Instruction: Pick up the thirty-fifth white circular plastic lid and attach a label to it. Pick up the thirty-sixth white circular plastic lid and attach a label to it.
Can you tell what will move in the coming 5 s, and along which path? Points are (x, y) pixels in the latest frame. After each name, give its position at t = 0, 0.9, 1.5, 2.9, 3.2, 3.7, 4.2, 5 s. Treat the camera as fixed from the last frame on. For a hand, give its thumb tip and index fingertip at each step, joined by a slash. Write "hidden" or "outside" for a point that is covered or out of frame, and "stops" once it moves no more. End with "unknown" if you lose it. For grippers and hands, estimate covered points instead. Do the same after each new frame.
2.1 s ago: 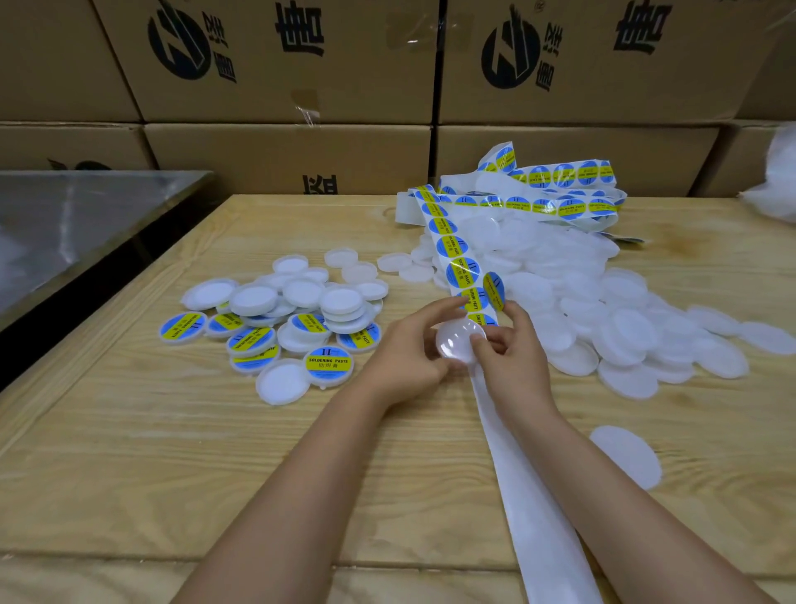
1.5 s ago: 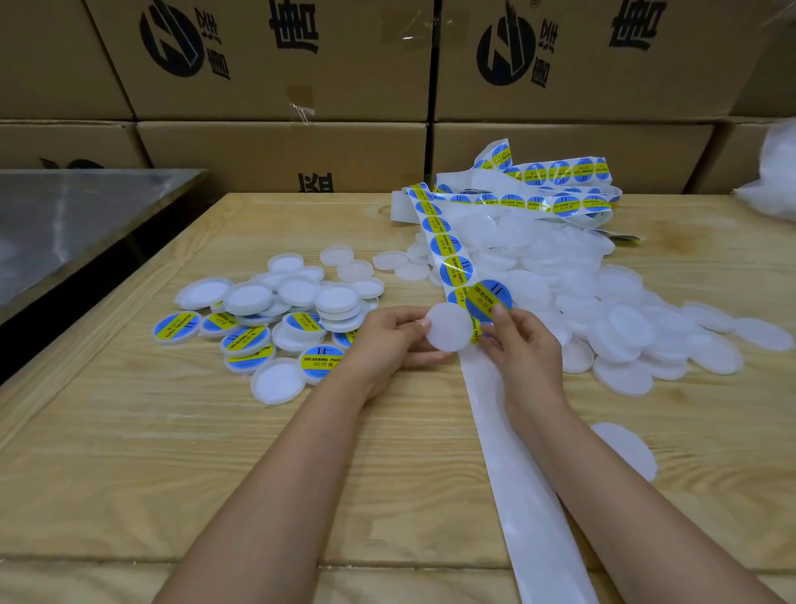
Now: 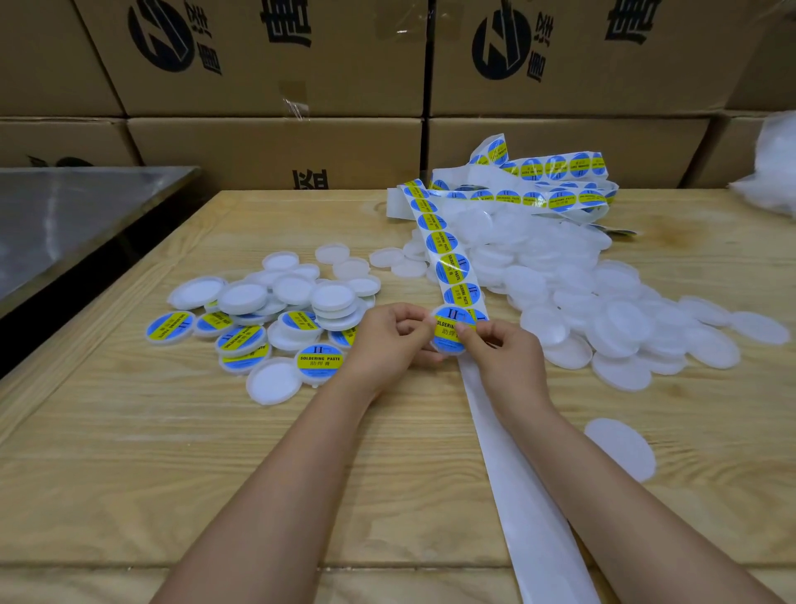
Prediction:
white round plastic lid: (451, 330) (457, 315) (459, 318) (450, 315) (442, 309) (376, 297) (313, 286) (313, 286)
blue and yellow round label: (451, 330) (464, 313) (459, 318) (450, 316) (442, 309) hidden hidden hidden
white round plastic lid: (545, 325) (545, 325) (545, 325) (545, 325) (545, 325) (545, 325) (545, 325) (485, 310)
left hand: (432, 319)/(434, 323) (456, 326)/(451, 323) (439, 312)/(448, 314) (424, 302)/(444, 299) (416, 296)/(427, 297) (307, 279)/(307, 276) (411, 284)/(416, 276) (503, 330)/(513, 324)
right hand: (457, 323)/(457, 338) (462, 321)/(461, 318) (464, 313)/(454, 312) (471, 312)/(447, 335) (489, 303)/(455, 329) (492, 304)/(458, 327) (473, 323)/(454, 331) (524, 317)/(516, 318)

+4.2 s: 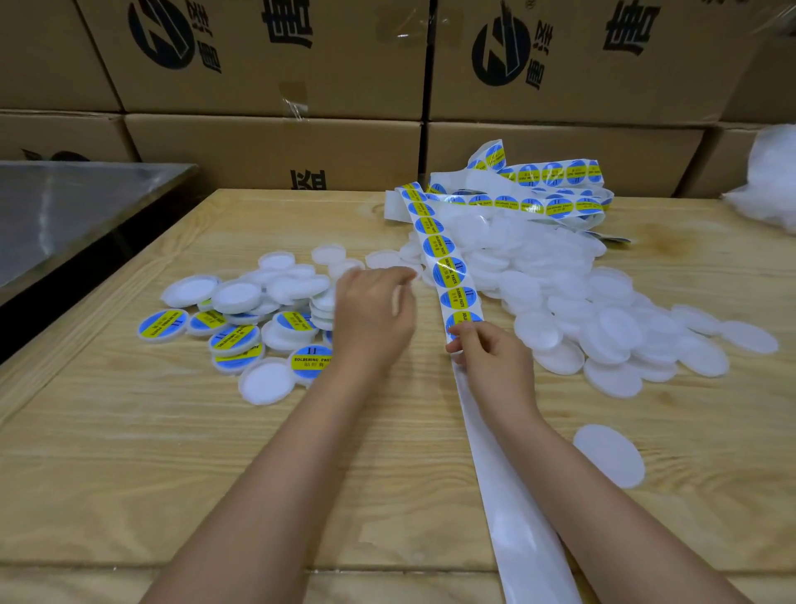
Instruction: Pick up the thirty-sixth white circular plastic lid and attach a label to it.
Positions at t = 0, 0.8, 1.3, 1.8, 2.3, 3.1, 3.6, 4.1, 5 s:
white round plastic lid: (539, 330) (479, 314) (441, 304) (436, 316) (437, 321) (432, 316) (434, 336) (435, 335) hidden
blue and yellow round label: (464, 325) (464, 325) (464, 325) (458, 340) (464, 356) (469, 353) (479, 346) (484, 334) (471, 298)
long white backing strip of labels: (449, 271) (449, 271) (449, 271) (439, 281) (447, 294) (449, 300) (449, 299) stops
left hand: (405, 287)/(411, 278) (497, 334)/(507, 329) (427, 277)/(432, 289) (439, 315)/(447, 301) (436, 323)/(440, 302) (434, 312)/(433, 293) (451, 337)/(456, 341) (465, 337)/(453, 341) (450, 315)/(453, 337)
right hand: (467, 327)/(448, 334) (518, 322)/(510, 322) (504, 320)/(493, 319) (482, 346)/(470, 337) (450, 352)/(463, 326) (450, 334)/(467, 338) (504, 292)/(484, 334) (467, 333)/(477, 323) (481, 305)/(468, 318)

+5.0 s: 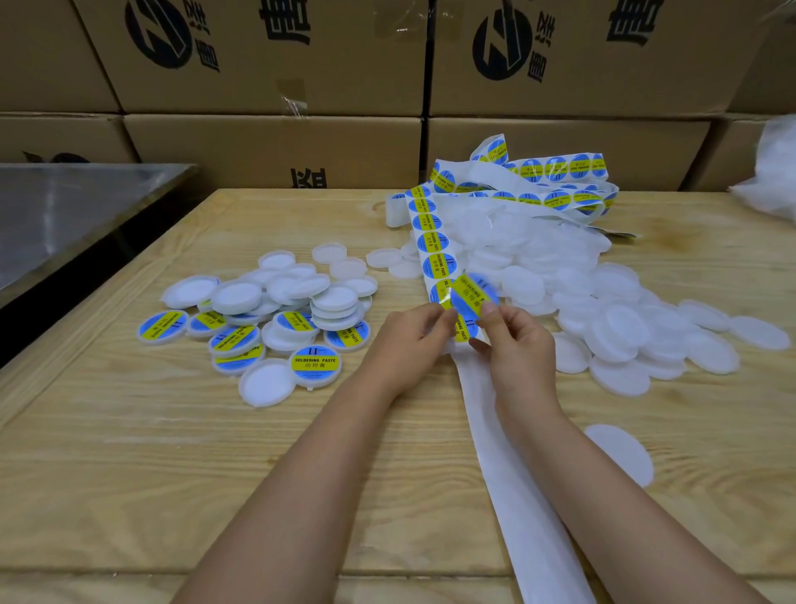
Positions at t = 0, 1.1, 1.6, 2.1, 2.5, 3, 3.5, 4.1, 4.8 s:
white round plastic lid: hidden (453, 313) (445, 315) (449, 322) (450, 323) (452, 325) (456, 324) (458, 313) (463, 328)
blue and yellow round label: (474, 296) (510, 282) (487, 287) (452, 320) (453, 322) (453, 325) (457, 324) (462, 313) (463, 328)
left hand: (453, 314)/(456, 336) (429, 303)/(456, 308) (424, 314)/(442, 312) (429, 313)/(447, 315) (432, 313)/(451, 317) (435, 315)/(452, 318) (443, 315)/(450, 320) (463, 324)/(441, 330) (448, 317)/(465, 315)
right hand: (484, 303)/(471, 316) (464, 320)/(500, 295) (489, 300)/(486, 303) (461, 313)/(459, 337) (463, 316)/(460, 338) (463, 319)/(466, 341) (466, 321)/(469, 340) (462, 317)/(473, 322) (482, 308)/(477, 313)

